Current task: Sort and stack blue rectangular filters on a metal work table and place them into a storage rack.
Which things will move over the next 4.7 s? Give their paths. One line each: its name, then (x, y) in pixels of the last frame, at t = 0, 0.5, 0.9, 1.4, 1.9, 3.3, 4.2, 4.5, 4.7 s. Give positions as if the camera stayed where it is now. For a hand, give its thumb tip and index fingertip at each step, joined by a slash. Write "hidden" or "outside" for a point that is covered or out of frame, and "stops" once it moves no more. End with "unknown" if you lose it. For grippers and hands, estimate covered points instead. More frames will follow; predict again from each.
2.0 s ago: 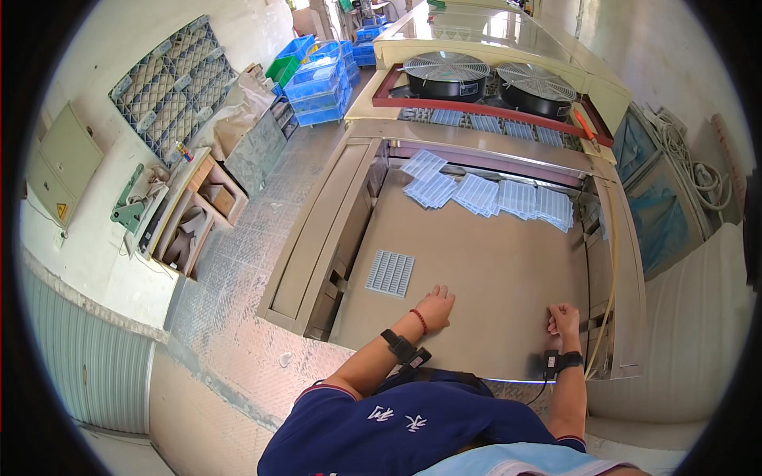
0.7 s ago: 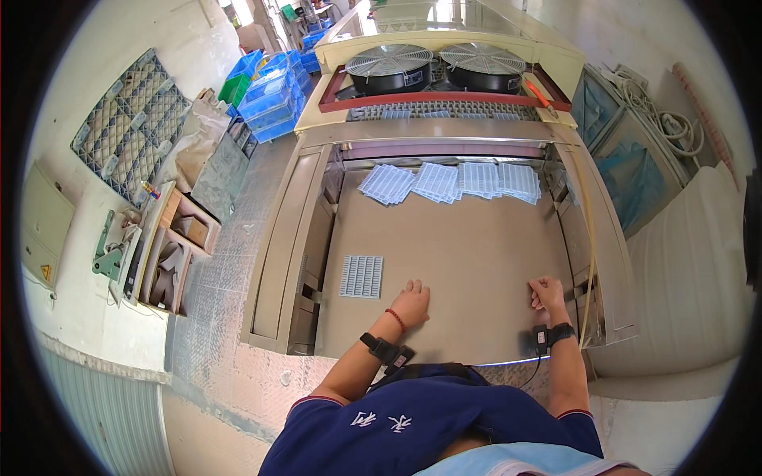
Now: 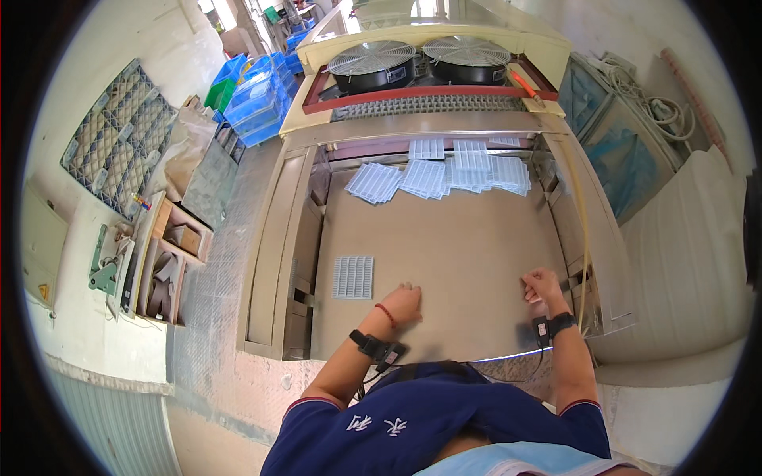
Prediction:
large stack of blue filters: (441, 176) (441, 176) (445, 176) (444, 181) (464, 226) (483, 307) (503, 327) stops
left hand: (420, 318)/(417, 293) (370, 201)/(355, 180) (376, 179)/(348, 172) (416, 183)/(373, 173) (431, 221)/(396, 191) (454, 288)/(436, 238) (483, 311)/(463, 261) stops
right hand: (527, 275)/(528, 280) (522, 250)/(522, 250) (524, 195)/(537, 194) (496, 178)/(526, 173) (519, 259)/(552, 258) (524, 349)/(521, 349) (540, 375)/(540, 366) (539, 375)/(539, 367) (535, 373)/(534, 363)

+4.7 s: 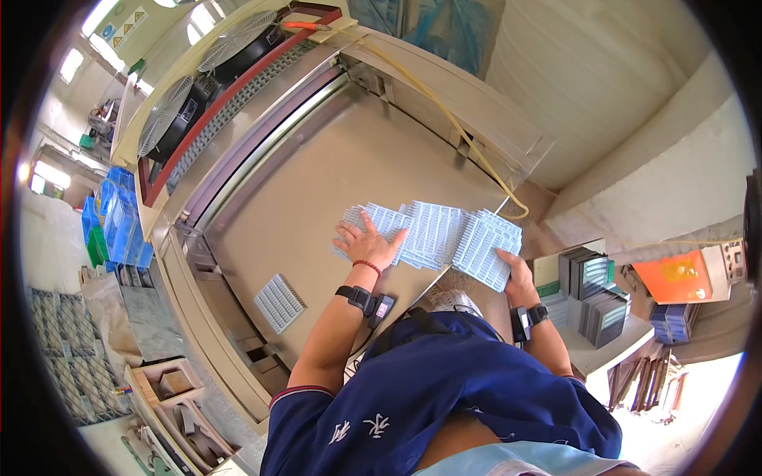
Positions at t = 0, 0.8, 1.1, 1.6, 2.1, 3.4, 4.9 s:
large stack of blue filters: (436, 239) (442, 240) (441, 242) (458, 247) (452, 249) (437, 250) (366, 250)
left hand: (406, 234)/(358, 213) (427, 237)/(386, 212) (425, 238)/(386, 212) (420, 234)/(387, 215) (418, 237)/(387, 216) (429, 242)/(405, 227) (382, 274)/(328, 236)
right hand: (500, 251)/(492, 243) (482, 251)/(482, 237) (474, 254)/(473, 241) (509, 267)/(500, 253) (488, 268)/(483, 254) (451, 259)/(460, 244) (400, 280)/(394, 207)

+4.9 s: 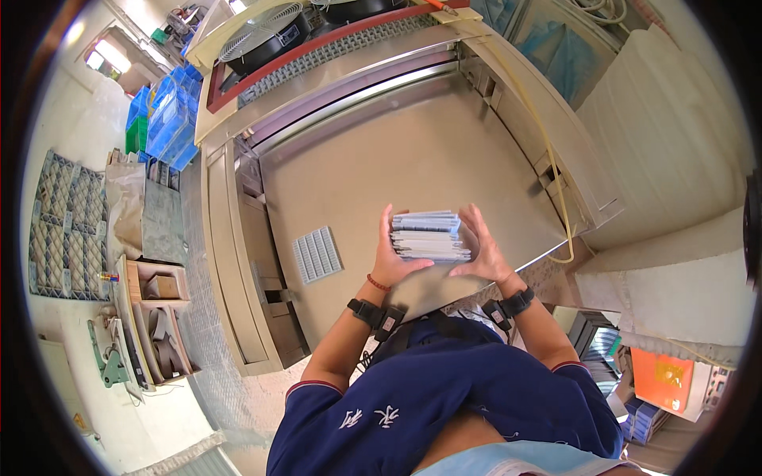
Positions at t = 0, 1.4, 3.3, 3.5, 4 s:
large stack of blue filters: (427, 236) (424, 245) (420, 250) stops
thin stack of light blue filters: hidden hidden (501, 181) (490, 205) (485, 207)
left hand: (433, 264)/(396, 208) (432, 270)/(399, 228) (424, 273)/(406, 233) stops
right hand: (448, 277)/(468, 207) (441, 278)/(454, 197) (540, 173)/(536, 171) (517, 198)/(521, 191) (430, 242)/(430, 237)

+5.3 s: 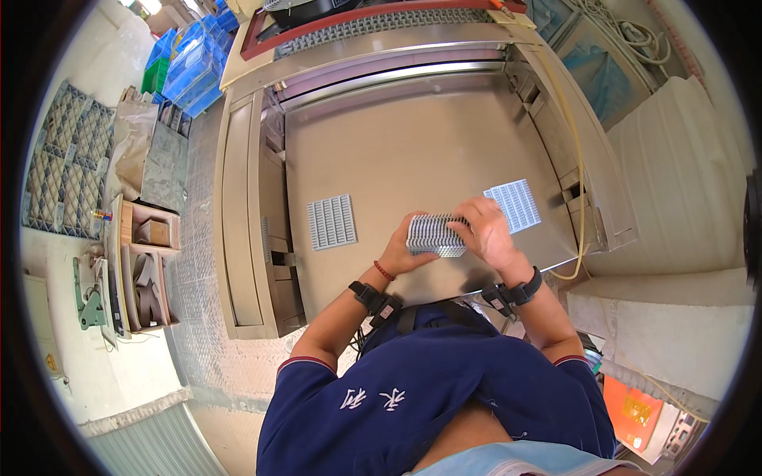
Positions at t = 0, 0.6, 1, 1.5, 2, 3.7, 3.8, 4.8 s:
large stack of blue filters: (438, 234) (438, 238) (438, 237) (437, 235) (439, 232) (354, 214) (350, 211) (422, 226)
left hand: (438, 257)/(428, 216) (437, 261)/(427, 211) (438, 261)/(427, 212) (439, 261)/(430, 215) (442, 260)/(422, 201) (344, 219)/(354, 212) (337, 219)/(349, 213) (409, 226)/(400, 224)
right hand: (456, 225)/(460, 214) (454, 235)/(454, 223) (455, 236)/(455, 229) (448, 237)/(445, 230) (444, 250)/(466, 195) (377, 210)/(369, 206) (373, 206)/(365, 204) (435, 229)/(435, 218)

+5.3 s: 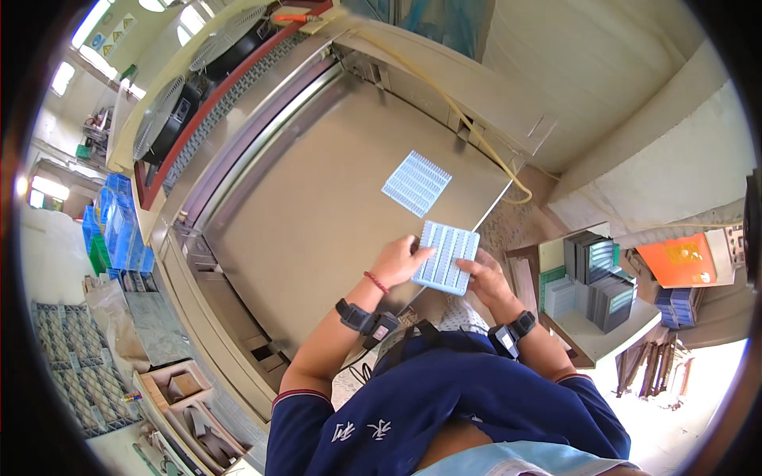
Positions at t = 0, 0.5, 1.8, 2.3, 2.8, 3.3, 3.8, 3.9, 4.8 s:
large stack of blue filters: (445, 257) (445, 264) (438, 265) (434, 262) (440, 267) (449, 271) (548, 350) (553, 368) (544, 405)
thin stack of light blue filters: (417, 183) (418, 190) (443, 206) (442, 185) (377, 193) (396, 190) (519, 271) (533, 285) (543, 295)
left hand: (429, 248)/(413, 243) (411, 203)/(391, 178) (431, 205)/(431, 180) (423, 176)/(428, 163) (366, 205)/(361, 194) (383, 206)/(379, 187) (507, 280)/(510, 262) (523, 294)/(526, 279) (523, 311)/(522, 303)
right hand: (463, 260)/(460, 246) (461, 265)/(454, 258) (452, 267)/(445, 259) (444, 268)/(439, 258) (456, 270)/(449, 260) (464, 274)/(453, 263) (554, 366)/(549, 348) (559, 386)/(555, 368) (552, 417)/(545, 404)

